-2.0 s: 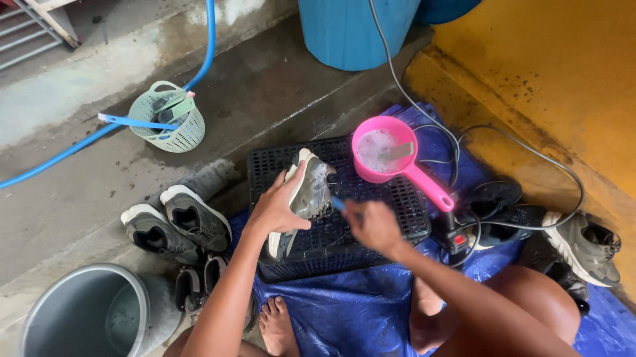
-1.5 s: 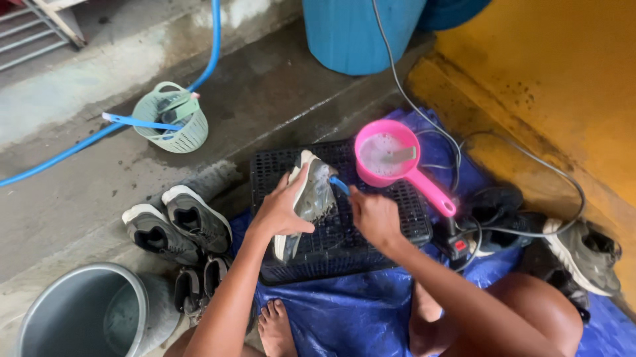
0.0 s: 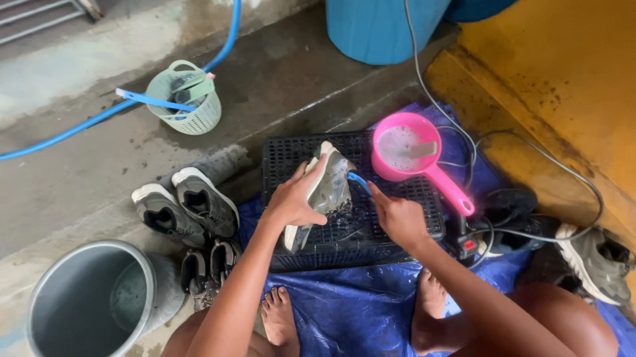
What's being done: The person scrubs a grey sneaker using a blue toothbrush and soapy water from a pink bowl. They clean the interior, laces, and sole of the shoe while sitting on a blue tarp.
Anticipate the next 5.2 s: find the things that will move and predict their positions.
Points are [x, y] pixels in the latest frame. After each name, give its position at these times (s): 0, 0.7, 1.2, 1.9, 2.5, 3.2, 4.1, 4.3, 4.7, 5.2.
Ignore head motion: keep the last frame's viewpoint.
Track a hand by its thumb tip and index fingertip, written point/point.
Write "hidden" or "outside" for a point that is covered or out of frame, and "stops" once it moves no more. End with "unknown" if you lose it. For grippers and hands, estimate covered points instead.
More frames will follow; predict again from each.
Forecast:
grey sneaker with white sole: [320, 192] [324, 194] [326, 197] [332, 201] [334, 194] [334, 196] [334, 192] [330, 193] [334, 189] [330, 174]
blue long-handled brush: [363, 183] [373, 191] [372, 191] [364, 213] [367, 204] [375, 202] [414, 222] [479, 202] [475, 157] [510, 159]
left hand: [325, 224]/[325, 154] [327, 226]/[328, 158] [325, 229]/[332, 159] [310, 232]/[340, 158] [315, 223]/[334, 170] [314, 228]/[332, 168] [311, 222]/[331, 163] [310, 212]/[334, 168] [305, 184]/[332, 165] [398, 211]/[370, 206]
right hand: [377, 203]/[368, 185] [384, 207]/[379, 197] [377, 192]/[371, 188] [361, 212]/[362, 220] [365, 205]/[369, 215] [386, 199]/[394, 215] [435, 200]/[439, 218] [487, 172]/[488, 186] [451, 142]/[447, 128] [427, 142]/[419, 139]

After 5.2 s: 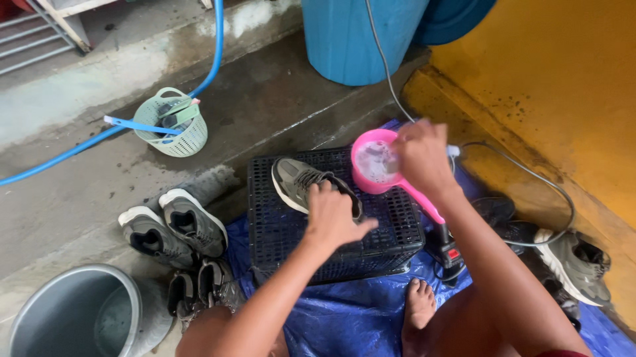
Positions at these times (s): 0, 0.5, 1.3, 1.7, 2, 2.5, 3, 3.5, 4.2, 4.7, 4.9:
grey sneaker with white sole: [310, 188] [309, 196] [329, 191] [319, 196] [324, 195] [318, 197] [319, 196] [333, 211] [318, 204] [307, 203] [307, 201]
mint green scrub brush: hidden hidden [370, 161] [371, 164] [372, 166] [370, 165] [371, 159] [334, 189] [336, 179] [321, 177] [295, 200]
left hand: [375, 222]/[349, 218] [345, 271]/[316, 233] [336, 232]/[316, 203] [299, 203]/[306, 203] [310, 209]/[303, 212] [271, 196]/[266, 205] [297, 207]/[301, 224] [307, 205]/[326, 222] [316, 200]/[300, 209] [279, 216]/[297, 182] [276, 217]/[285, 182]
right hand: [400, 156]/[392, 153] [384, 179]/[387, 170] [382, 166]/[388, 167] [377, 176]/[387, 168] [376, 177]/[386, 168] [372, 175]/[385, 167] [377, 172]/[393, 164] [347, 204]/[349, 198] [343, 195]/[340, 179] [332, 195]/[327, 177] [312, 224]/[306, 209]

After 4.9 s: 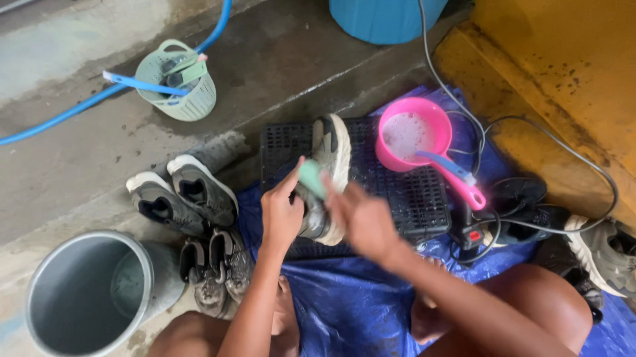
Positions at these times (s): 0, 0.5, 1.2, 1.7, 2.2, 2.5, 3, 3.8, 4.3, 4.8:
grey sneaker with white sole: [326, 178] [331, 200] [328, 185] [319, 189] [329, 190] [327, 189] [319, 197] [344, 178] [344, 196] [335, 181]
mint green scrub brush: [313, 178] [338, 163] [328, 172] [353, 158] [305, 195] [300, 188] [327, 165] [315, 185] [351, 156] [328, 188]
left hand: [291, 195]/[303, 157] [305, 184]/[316, 142] [339, 215]/[297, 167] [312, 229]/[296, 165] [321, 233]/[281, 179] [319, 228]/[279, 181] [329, 230]/[274, 176] [332, 219]/[292, 182] [356, 236]/[320, 172] [337, 214]/[292, 166]
right hand: [331, 205]/[325, 188] [353, 187]/[344, 164] [337, 202]/[342, 193] [355, 177]/[357, 170] [310, 220]/[307, 207] [306, 220]/[302, 203] [332, 183]/[331, 164] [322, 212]/[318, 187] [354, 184]/[356, 155] [339, 218]/[332, 188]

